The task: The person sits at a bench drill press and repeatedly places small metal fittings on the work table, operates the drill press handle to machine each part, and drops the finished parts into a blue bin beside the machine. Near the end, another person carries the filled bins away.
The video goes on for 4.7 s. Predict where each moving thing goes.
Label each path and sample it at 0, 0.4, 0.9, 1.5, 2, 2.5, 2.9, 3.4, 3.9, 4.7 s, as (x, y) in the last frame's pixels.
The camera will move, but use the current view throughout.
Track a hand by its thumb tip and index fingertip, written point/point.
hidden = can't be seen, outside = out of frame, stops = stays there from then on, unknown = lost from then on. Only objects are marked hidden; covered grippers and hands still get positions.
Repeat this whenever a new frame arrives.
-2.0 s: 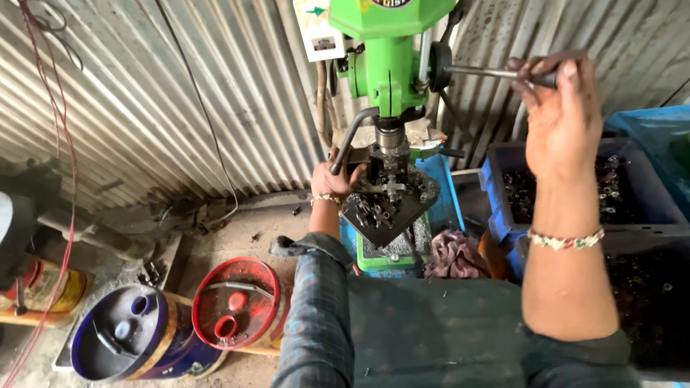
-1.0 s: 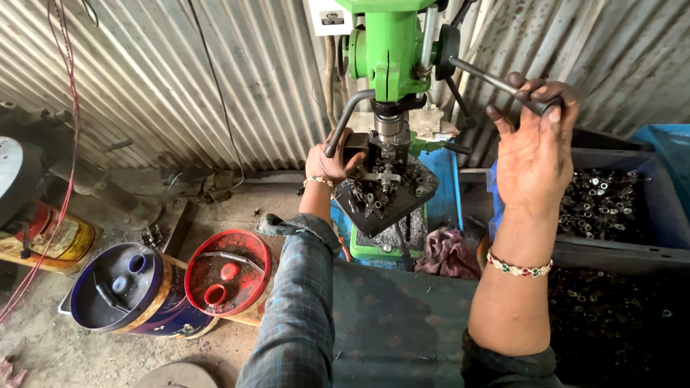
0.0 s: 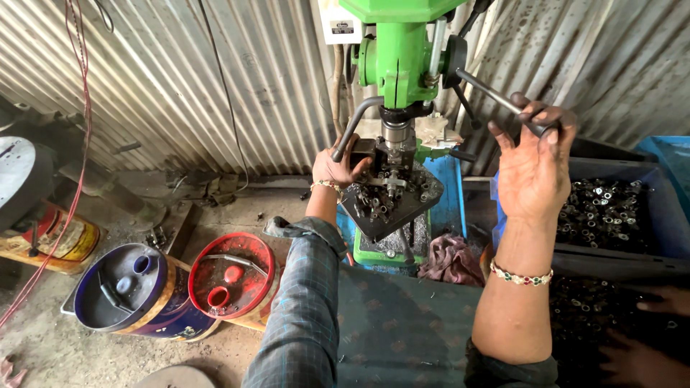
drill press feed handle: (500, 99) (503, 100) (487, 102) (444, 55) stops
small metal fitting: hidden hidden hidden (394, 170) (400, 170) (395, 185) (548, 172) hidden hidden hidden
small metal fitting: hidden hidden hidden hidden hidden hidden hidden (429, 186) (399, 185) (388, 182)
left hand: (375, 159)/(358, 130) (376, 157)/(358, 129) (375, 154)/(359, 126) (363, 141)/(340, 122) (372, 155)/(338, 148) (372, 153)/(337, 149) (375, 161)/(335, 144) (369, 157)/(338, 151) (367, 159)/(339, 156) (367, 163)/(333, 145)
right hand: (554, 135)/(544, 126) (553, 137)/(542, 129) (550, 140)/(538, 136) (508, 168)/(514, 141) (392, 171)/(401, 157) (391, 189)/(393, 182) (506, 196)/(523, 191) (422, 182)/(432, 177) (397, 189)/(399, 175) (384, 180)/(398, 174)

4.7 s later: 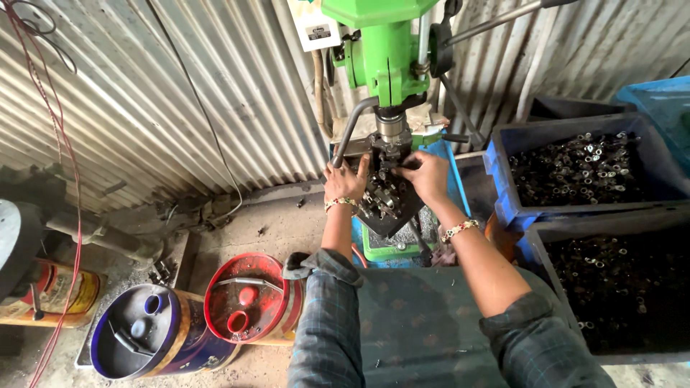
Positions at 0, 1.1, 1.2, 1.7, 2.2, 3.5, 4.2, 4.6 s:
drill press feed handle: (501, 19) (519, 52) (515, 66) (510, 70) (504, 68) (497, 76) (500, 80) (496, 88)
left hand: (370, 153)/(331, 142) (378, 157)/(355, 138) (376, 160)/(355, 140) (373, 159)/(352, 139) (375, 155)/(354, 136) (377, 153)/(357, 134) stops
right hand: (391, 167)/(403, 159) (596, 18)/(546, 39) (573, 42)/(537, 68) (547, 64)/(523, 88) (544, 67)/(521, 89) (539, 84)/(517, 103) (540, 92)/(517, 110) (546, 110)/(519, 125)

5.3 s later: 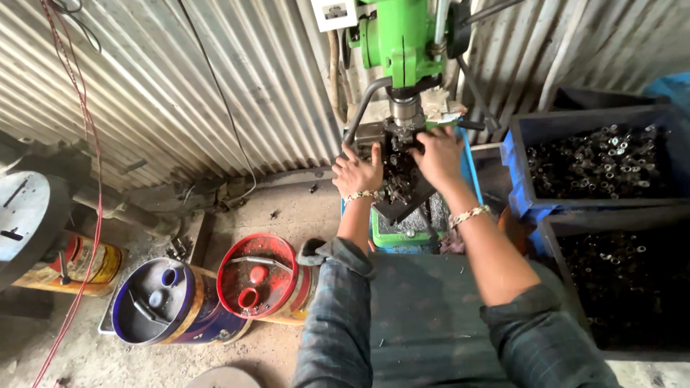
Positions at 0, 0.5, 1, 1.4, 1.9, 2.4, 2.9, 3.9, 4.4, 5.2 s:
drill press feed handle: (498, 9) (498, 9) (498, 9) (498, 9) (498, 9) (498, 9) (509, 4) (515, 57) (513, 58) (507, 63)
small metal fitting: (414, 147) (445, 180) hidden hidden hidden hidden hidden hidden hidden hidden
left hand: (379, 140)/(339, 141) (379, 144)/(341, 144) (378, 144)/(341, 146) (379, 145)/(343, 147) (379, 146)/(344, 148) (360, 136)/(320, 131) (377, 136)/(357, 130) (375, 137)/(352, 129) stops
right hand: (407, 149)/(416, 138) (441, 193)/(449, 182) (432, 160)/(426, 146) (432, 155)/(423, 147) (403, 150)/(405, 145) (418, 143)/(420, 136) (611, 5)/(602, 2) (568, 56)/(546, 79) (559, 66)/(539, 89) (552, 80)/(535, 100)

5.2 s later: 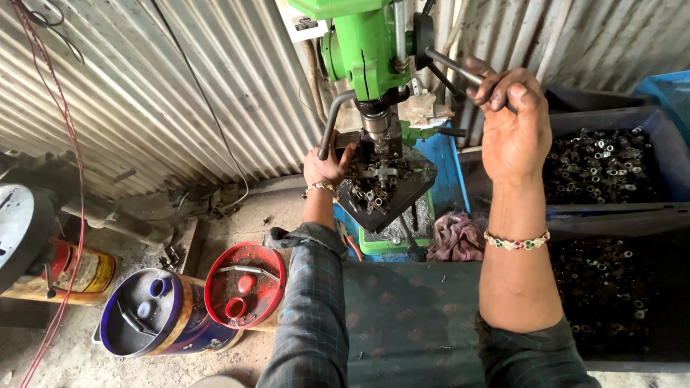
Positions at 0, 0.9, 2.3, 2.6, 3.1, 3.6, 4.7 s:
drill press feed handle: (466, 72) (460, 81) (413, 50) stops
small metal fitting: hidden hidden hidden (409, 157) (398, 161) (382, 168) hidden
left hand: (357, 142)/(336, 130) (354, 141)/(334, 131) (353, 155)/(327, 160) (354, 154)/(325, 157) (357, 154)/(330, 160) (357, 156)/(331, 162) (352, 141)/(335, 130)
right hand: (518, 87)/(503, 107) (513, 105)/(499, 123) (461, 159)/(468, 150) (414, 165)/(403, 154) (397, 165)/(398, 152) (377, 157)/(379, 156) (557, 85)/(568, 81)

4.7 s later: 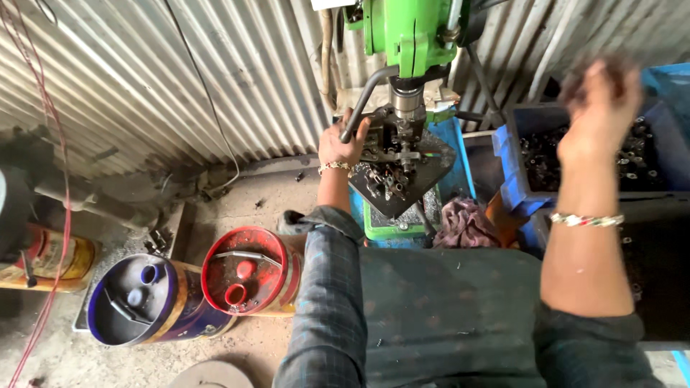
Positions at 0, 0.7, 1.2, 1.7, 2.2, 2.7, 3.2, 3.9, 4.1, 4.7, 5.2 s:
drill press feed handle: (491, 4) (542, 34) (531, 38) (530, 43) (526, 46) (524, 51) (513, 57) outside stops
small metal fitting: hidden hidden hidden hidden hidden hidden hidden (419, 145) (413, 140) (542, 142) hidden
left hand: (369, 119)/(350, 107) (369, 118)/(350, 109) (368, 118)/(352, 121) (368, 116)/(352, 108) (368, 116)/(353, 112) (369, 115)/(351, 123) (367, 114)/(346, 106) (358, 118)/(342, 130) (348, 143)/(338, 156) (360, 135)/(328, 147) (359, 131)/(325, 139)
right hand: (596, 65)/(605, 62) (651, 22)/(607, 60) (633, 42)/(590, 71) (626, 53)/(586, 81) (624, 62)/(586, 87) (619, 70)/(583, 93) (603, 79)/(569, 107) (420, 147)/(422, 131) (405, 142)/(411, 124) (527, 148)/(530, 145) (426, 156)/(423, 145)

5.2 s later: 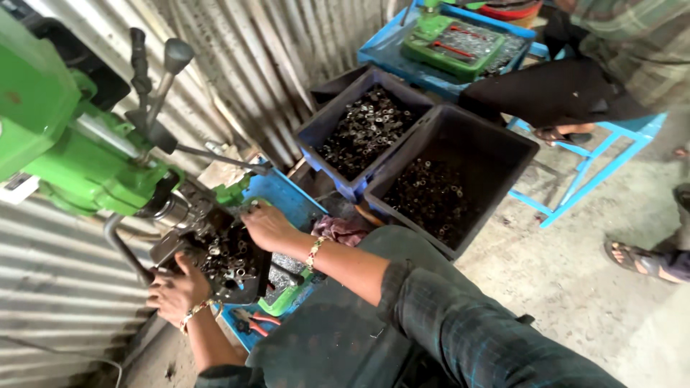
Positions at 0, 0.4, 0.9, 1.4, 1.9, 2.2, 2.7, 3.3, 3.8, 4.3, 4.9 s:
drill press feed handle: (162, 92) (162, 92) (162, 92) (162, 92) (162, 92) (162, 92) (162, 92) (186, 113) (188, 126) (199, 126) (219, 123)
metal jig clamp lever: hidden hidden hidden hidden hidden hidden (218, 251) (208, 256) (206, 259) (210, 259) (216, 253)
small metal fitting: hidden hidden (243, 224) (231, 226) (227, 234) (224, 231) hidden hidden hidden hidden hidden
left hand: (180, 249)/(157, 279) (179, 247)/(152, 274) (176, 245)/(159, 273) (183, 246)/(170, 267) (190, 243)/(176, 264) (191, 243)/(172, 263) (185, 237)/(154, 234) (182, 240)/(160, 239) (180, 241)/(158, 238) (180, 241)/(161, 241) (186, 234)/(166, 239)
right hand: (253, 223)/(244, 217) (233, 216)/(242, 223) (225, 251)/(227, 223) (222, 232)/(220, 226) (217, 225)/(216, 221) (211, 222)/(208, 217) (273, 165)/(276, 158) (214, 84)/(201, 72) (222, 108)/(200, 99) (238, 114)/(217, 104) (259, 111)/(250, 107)

